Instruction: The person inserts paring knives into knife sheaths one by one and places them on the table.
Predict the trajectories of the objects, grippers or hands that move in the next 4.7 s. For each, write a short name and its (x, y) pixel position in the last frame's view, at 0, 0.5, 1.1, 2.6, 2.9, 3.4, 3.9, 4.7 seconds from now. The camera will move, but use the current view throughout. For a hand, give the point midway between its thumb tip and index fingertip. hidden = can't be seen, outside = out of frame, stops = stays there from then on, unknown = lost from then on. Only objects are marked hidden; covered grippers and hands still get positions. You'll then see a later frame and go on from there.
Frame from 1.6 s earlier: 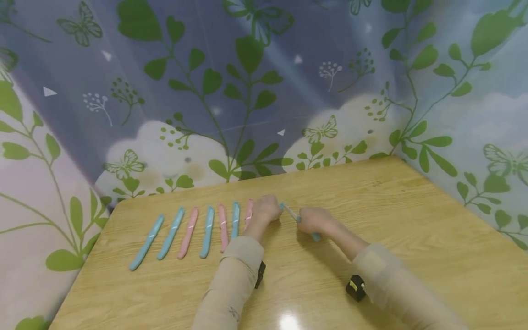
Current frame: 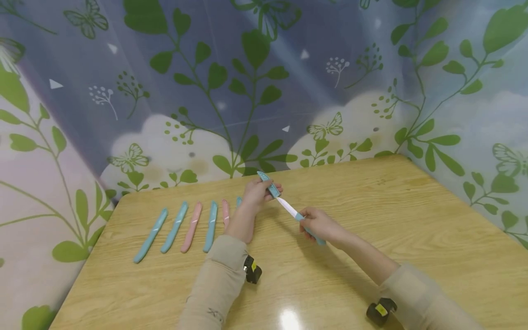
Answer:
blue-handled paring knife: (301, 220) (299, 219) (294, 220) (294, 221) (296, 221) (294, 220) (280, 215) (274, 222)
blue knife sheath: (269, 184) (270, 185) (267, 184) (276, 192) (281, 195) (281, 195) (270, 188) (267, 202)
left hand: (272, 179) (273, 178) (269, 175) (279, 182) (281, 183) (281, 184) (274, 179) (238, 187)
right hand: (298, 218) (295, 216) (288, 215) (287, 213) (288, 212) (286, 212) (275, 209) (273, 215)

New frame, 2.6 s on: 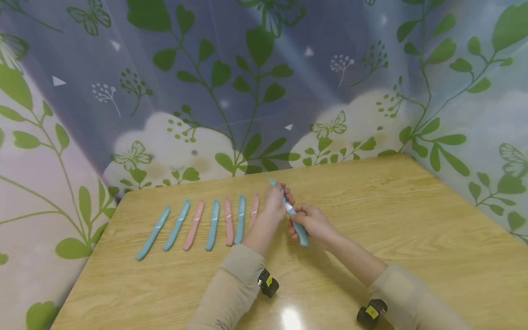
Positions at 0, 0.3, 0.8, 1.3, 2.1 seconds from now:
blue-handled paring knife: (296, 220) (298, 220) (297, 219) (283, 214) (277, 221)
blue knife sheath: (279, 191) (283, 194) (284, 194) (273, 187) (270, 201)
left hand: (281, 181) (284, 182) (284, 182) (277, 178) (241, 186)
right hand: (289, 212) (290, 211) (289, 211) (277, 208) (275, 213)

